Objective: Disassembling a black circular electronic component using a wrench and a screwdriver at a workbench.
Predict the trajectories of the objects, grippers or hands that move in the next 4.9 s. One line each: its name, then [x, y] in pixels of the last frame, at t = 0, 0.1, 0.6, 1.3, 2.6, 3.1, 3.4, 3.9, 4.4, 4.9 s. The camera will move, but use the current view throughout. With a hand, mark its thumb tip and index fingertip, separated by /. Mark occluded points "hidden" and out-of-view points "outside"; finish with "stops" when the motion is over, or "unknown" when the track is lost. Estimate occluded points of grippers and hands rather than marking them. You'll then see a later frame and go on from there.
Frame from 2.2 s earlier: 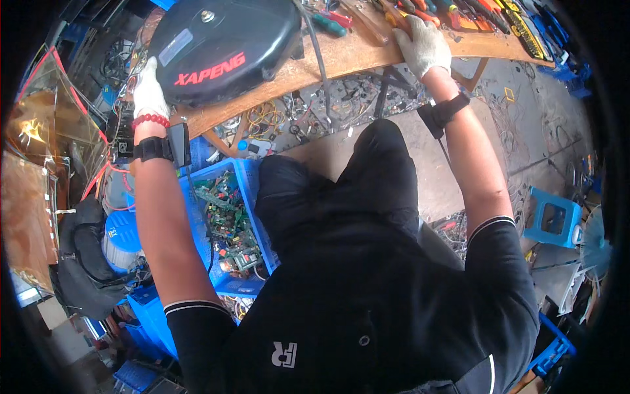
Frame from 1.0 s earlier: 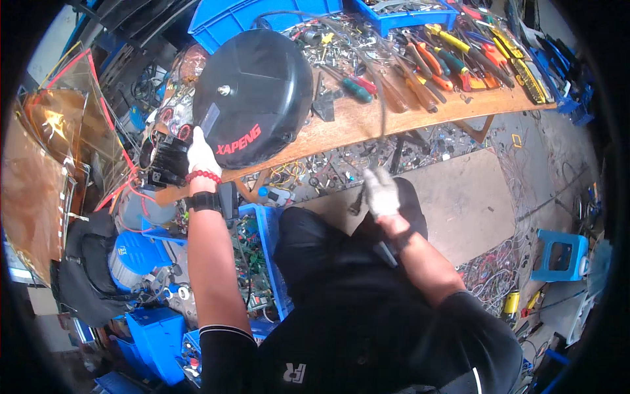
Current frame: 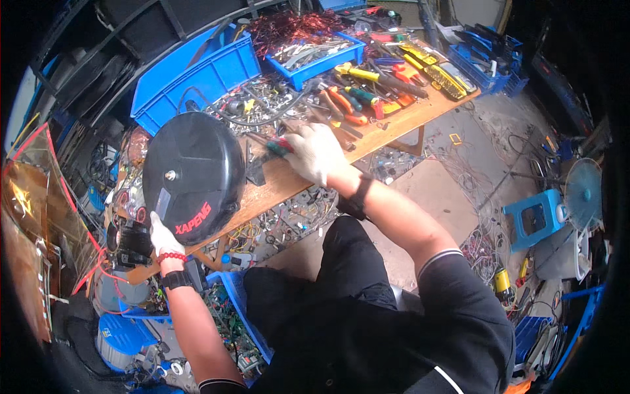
black round XAPENG housing: [194, 177] [194, 180] [184, 185] [189, 181] [195, 173] [193, 182] [200, 169] [197, 175] stops
slim silver ring wrench: hidden hidden hidden hidden hidden hidden hidden [425, 59] [330, 138] [204, 177]
left hand: [149, 213]/[158, 219] [150, 214]/[158, 221] [145, 220]/[153, 219] [171, 199]/[143, 186] [205, 185]/[174, 165] [206, 181]/[152, 176] [215, 176]/[162, 167] [206, 179]/[164, 166] [268, 201]/[222, 167] [245, 197]/[256, 202]
right hand: [289, 150]/[292, 142] [313, 158]/[315, 146] [355, 147]/[360, 133] [415, 98]/[421, 90] [394, 94]/[397, 93] [401, 92]/[402, 88] [417, 58]/[410, 46] [477, 65]/[469, 64] [407, 84]/[395, 88] [255, 217]/[245, 188]

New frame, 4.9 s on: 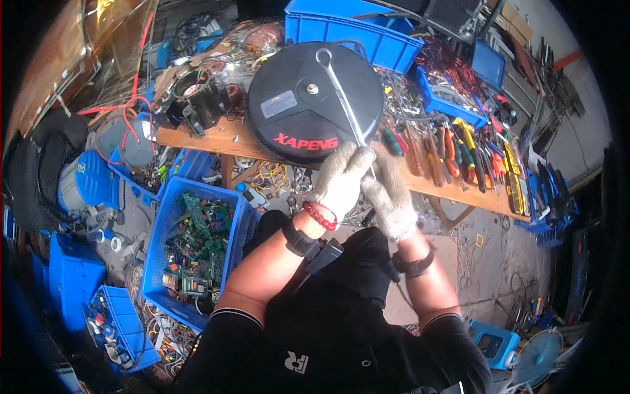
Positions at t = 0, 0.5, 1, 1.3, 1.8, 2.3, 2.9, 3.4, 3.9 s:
slim silver ring wrench: [348, 110] [335, 140] [341, 139] [337, 133] [327, 137] [316, 145] [309, 137] [322, 145] [344, 129]
left hand: [366, 154]/[367, 164] [349, 150]/[350, 158] [348, 145]/[352, 156] [346, 137]/[350, 153] [332, 145]/[339, 158] [314, 122]/[313, 136] [297, 97]/[299, 68] [308, 114]/[311, 83] [311, 113]/[309, 79]
right hand: [371, 175]/[375, 148] [370, 178]/[363, 176] [368, 182]/[359, 175] [363, 189]/[359, 168] [339, 202]/[330, 193] [329, 192]/[322, 181] [315, 164]/[307, 178] [334, 173]/[325, 181] [371, 178]/[366, 141]

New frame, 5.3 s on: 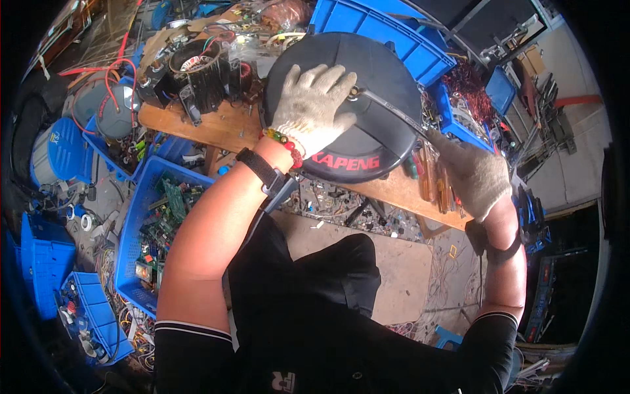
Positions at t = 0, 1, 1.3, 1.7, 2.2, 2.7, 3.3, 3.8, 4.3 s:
slim silver ring wrench: [411, 122] [385, 141] [384, 136] [389, 146] [347, 163] [358, 159] [396, 152] [393, 151] [370, 161]
left hand: [349, 116]/[350, 75] [343, 117]/[343, 66] [338, 112]/[336, 65] [343, 121]/[340, 68] [344, 115]/[347, 72] [350, 121]/[340, 62] [347, 128]/[342, 74] [344, 129]/[347, 75] [338, 129]/[338, 84]
right hand: [447, 159]/[432, 130] [408, 200]/[401, 158] [406, 192]/[400, 150] [403, 194]/[402, 164] [342, 195]/[340, 206] [354, 181]/[349, 180] [374, 158]/[374, 129] [365, 165]/[369, 122] [350, 174]/[357, 130]

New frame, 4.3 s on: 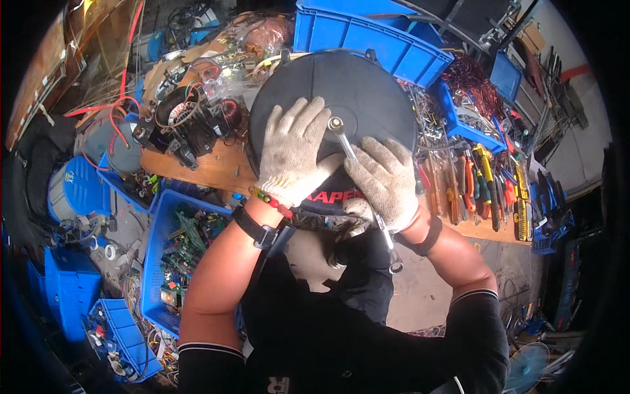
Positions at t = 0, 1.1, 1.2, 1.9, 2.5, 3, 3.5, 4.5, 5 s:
black round XAPENG housing: [333, 130] [326, 129] [324, 129] [342, 131] [340, 131] [341, 130] [321, 128] [349, 132] [346, 133]
slim silver ring wrench: [366, 192] [513, 212] [509, 209] hidden hidden hidden hidden hidden hidden
left hand: [335, 157]/[328, 111] [297, 144]/[299, 102] [297, 143]/[298, 101] [331, 152]/[317, 102] [327, 151]/[315, 102] [330, 152]/[313, 101] [297, 146]/[294, 101] [343, 156]/[317, 112] [355, 163]/[333, 125]
right hand: [347, 207]/[350, 161] [510, 218]/[508, 218] [507, 218]/[507, 216] [496, 204]/[496, 206] [489, 218]/[497, 210] [486, 225]/[490, 220] [491, 221]/[492, 218] [521, 160]/[520, 160] [512, 147]/[509, 143]

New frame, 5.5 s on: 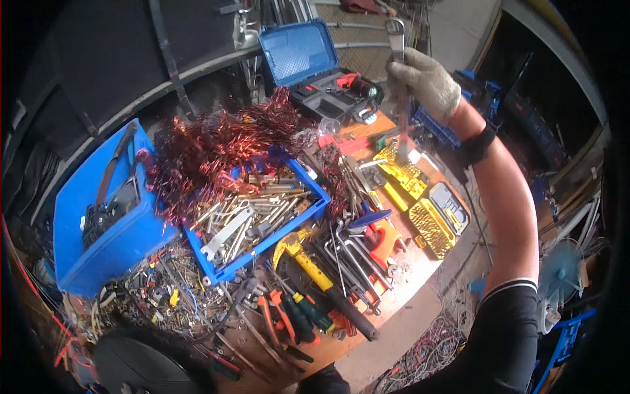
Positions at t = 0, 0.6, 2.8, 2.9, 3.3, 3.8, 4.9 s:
black round XAPENG housing: [153, 364] [151, 386] outside outside [152, 369] [154, 364] [158, 368]
large silver offset ring wrench: [401, 91] outside [171, 353] [170, 354] [175, 365] [173, 352] outside
left hand: outside/[136, 386] [174, 392]/[132, 381] outside outside [115, 375]/[106, 359] [108, 352]/[105, 338] [117, 373]/[107, 360]
right hand: [392, 65]/[386, 64] outside [185, 367]/[184, 342] [186, 368]/[187, 344] [195, 378]/[202, 359] [189, 364]/[196, 344] outside

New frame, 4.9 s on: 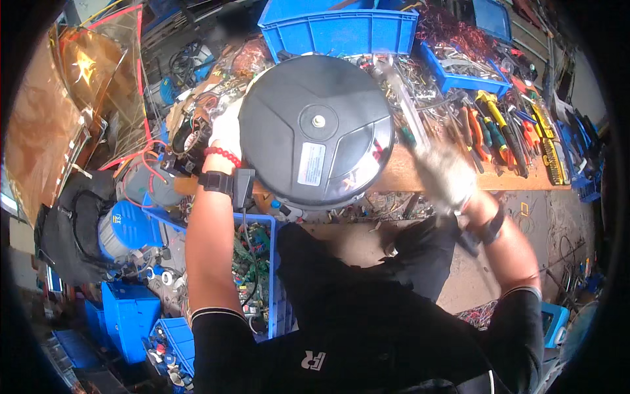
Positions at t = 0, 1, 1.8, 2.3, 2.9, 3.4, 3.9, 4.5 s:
black round XAPENG housing: [316, 130] [320, 127] [328, 159] [332, 154] [343, 150] [329, 113] [337, 118] [331, 122]
large silver offset ring wrench: [418, 136] [328, 196] [391, 208] [387, 114] [360, 148] [327, 188] [398, 164] [384, 59]
left hand: [255, 114]/[255, 98] [242, 101]/[255, 101] [273, 106]/[280, 89] [284, 103]/[291, 87] [268, 91]/[269, 95] [260, 109]/[275, 110] [258, 109]/[272, 110] [253, 110]/[268, 113]
right hand: [418, 144]/[417, 163] [330, 195]/[318, 223] [399, 216]/[408, 233] [426, 88]/[423, 75] [183, 118]/[187, 108] [338, 264]/[323, 256] [433, 217]/[431, 214] [408, 30]/[411, 28]

